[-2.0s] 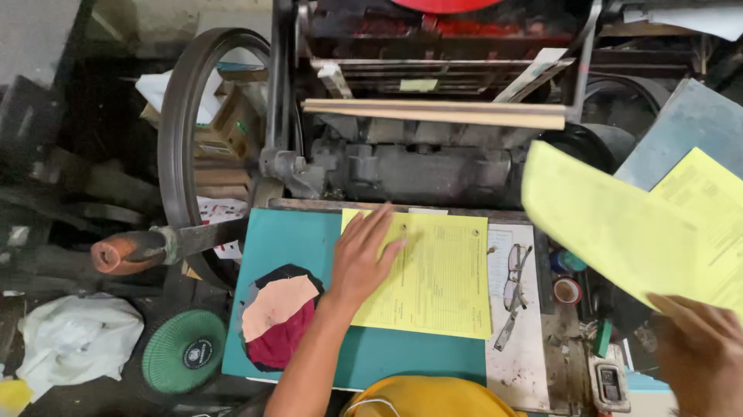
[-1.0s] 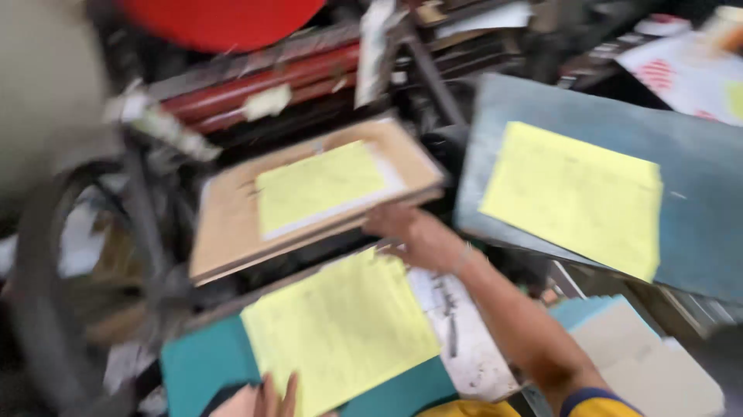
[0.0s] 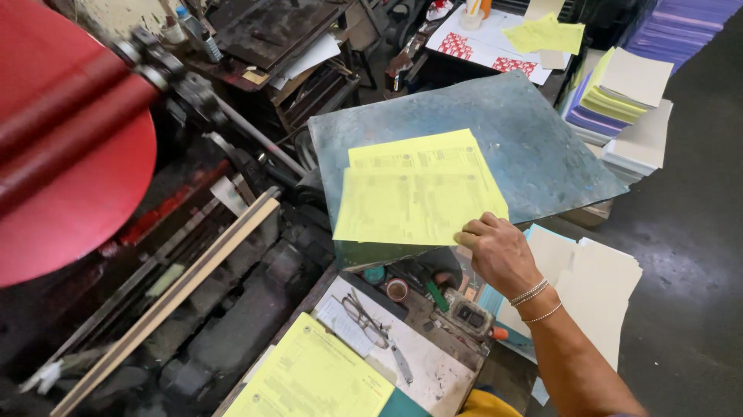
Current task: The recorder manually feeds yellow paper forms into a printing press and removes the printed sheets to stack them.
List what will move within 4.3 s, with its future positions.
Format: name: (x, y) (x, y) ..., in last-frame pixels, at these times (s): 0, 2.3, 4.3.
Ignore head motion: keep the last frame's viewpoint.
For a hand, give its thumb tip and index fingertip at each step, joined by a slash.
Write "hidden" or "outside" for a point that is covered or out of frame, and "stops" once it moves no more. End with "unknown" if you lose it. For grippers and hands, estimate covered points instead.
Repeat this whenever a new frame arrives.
yellow paper form: (416, 206) (198, 305) (198, 305)
yellow paper form: (416, 151) (366, 228) (212, 294)
yellow paper form: hidden (357, 186) (340, 232)
right hand: (477, 247)/(459, 241) (441, 242)/(430, 245) (417, 227)/(405, 228)

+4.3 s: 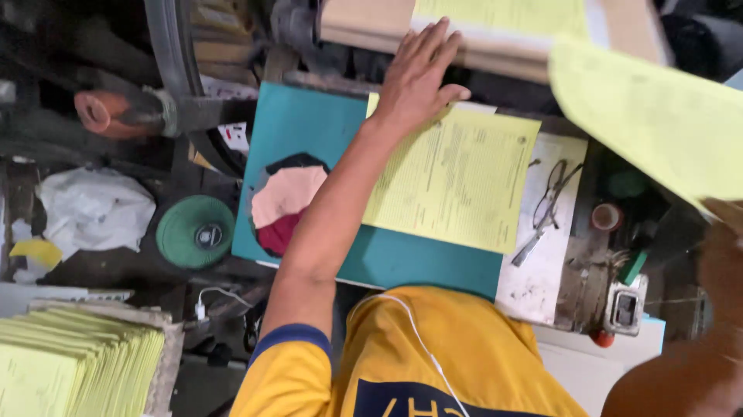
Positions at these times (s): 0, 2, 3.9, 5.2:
yellow paper form: (656, 125) outside outside hidden
left hand: (464, 88)/(452, 31) (454, 131)/(443, 84) (429, 159)/(417, 121) (390, 236)/(333, 182)

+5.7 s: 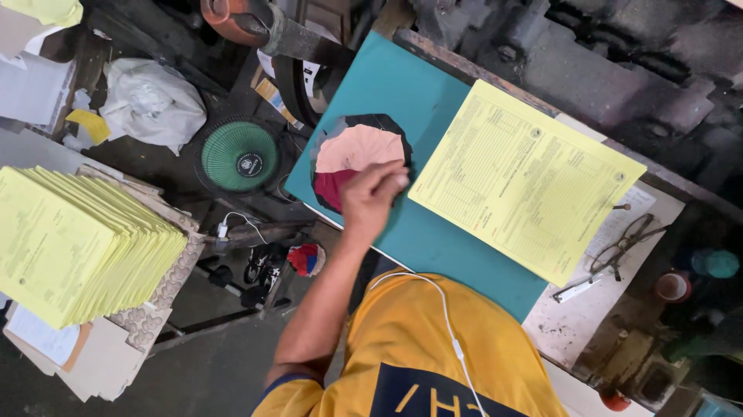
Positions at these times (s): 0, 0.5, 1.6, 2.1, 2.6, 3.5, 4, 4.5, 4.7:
yellow paper form: hidden (689, 19) (574, 185) (574, 185) (574, 185) hidden hidden hidden hidden
yellow paper form: hidden outside hidden hidden (674, 26) (574, 199) stops
yellow paper form: hidden hidden hidden hidden outside outside outside outside (673, 33)
left hand: (409, 184)/(399, 154) (616, 97)/(646, 34) (446, 224)/(423, 153) (415, 160)/(403, 116) (606, 122)/(625, 51) (447, 240)/(446, 186) (441, 227)/(438, 171) (583, 149)/(598, 100) (603, 127)/(620, 42)

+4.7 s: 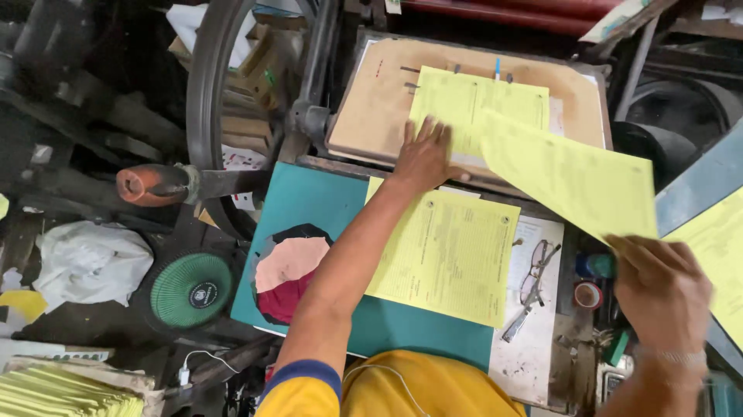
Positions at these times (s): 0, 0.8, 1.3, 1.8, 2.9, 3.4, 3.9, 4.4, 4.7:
yellow paper form: (476, 110) (422, 248) (441, 245) (441, 245) hidden hidden hidden hidden hidden
yellow paper form: (571, 180) (480, 92) hidden hidden (433, 244) (443, 248) (443, 248) (443, 248) hidden
yellow paper form: (714, 255) (714, 255) outside (702, 246) (489, 89) (470, 114) (454, 137) (439, 158) (434, 243)
yellow paper form: hidden hidden hidden outside outside (734, 221) (703, 235) (501, 118) (484, 102)
left hand: (469, 176)/(454, 118) (379, 310)/(362, 250) (384, 300)/(360, 244) (429, 223)/(420, 184) (396, 310)/(377, 252) (388, 292)/(376, 242) (424, 223)/(413, 189) (414, 186)/(421, 171) (389, 295)/(382, 255)
right hand: (624, 242)/(613, 242) (564, 230)/(570, 207) (732, 398)/outside (697, 352)/(704, 332) (560, 221)/(567, 197) unknown

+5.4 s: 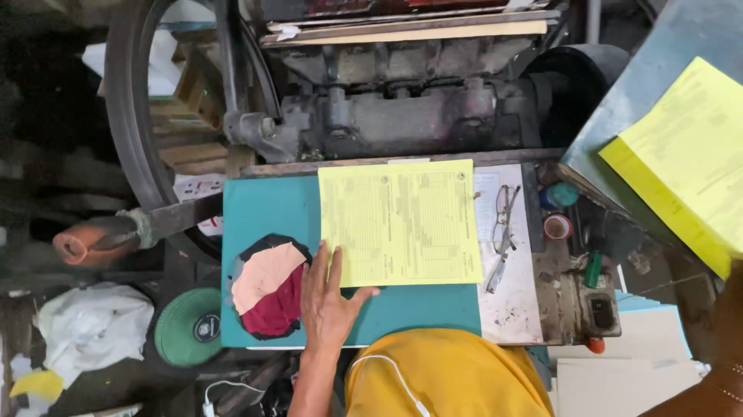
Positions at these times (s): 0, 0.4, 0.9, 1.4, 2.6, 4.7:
yellow paper form: hidden hidden (401, 86) (388, 230) (409, 219) hidden
yellow paper form: (691, 151) (589, 133) (468, 113) (394, 76) (412, 35) (412, 35)
yellow paper form: hidden (640, 157) (640, 157) (640, 157) (657, 146) (410, 218)
yellow paper form: hidden hidden hidden hidden (708, 84) (624, 142)
left hand: (377, 290)/(336, 248) (385, 259)/(355, 222) (395, 162)/(375, 123) (362, 296)/(329, 255) (388, 198)/(372, 169) (416, 162)/(404, 131)

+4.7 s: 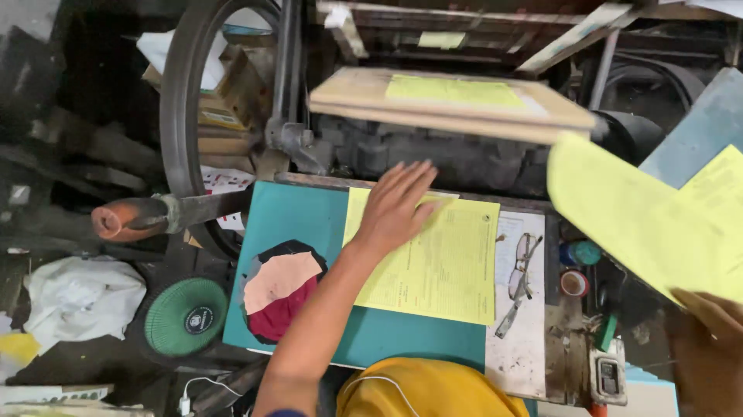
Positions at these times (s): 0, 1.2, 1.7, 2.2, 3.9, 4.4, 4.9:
yellow paper form: (644, 226) hidden hidden (451, 119) (425, 244) (425, 244) hidden
yellow paper form: (717, 185) (692, 245) (718, 254) hidden hidden (454, 111) (414, 236)
yellow paper form: hidden hidden hidden (698, 183) hidden (586, 180) (447, 95)
left hand: (437, 202)/(431, 170) (370, 321)/(345, 265) (377, 309)/(350, 256) (445, 191)/(432, 145) (380, 301)/(347, 244) (445, 173)/(427, 121) (356, 275)/(362, 254)
right hand: (707, 319)/(701, 310) (621, 311)/(685, 290) (717, 366)/(733, 361) unknown

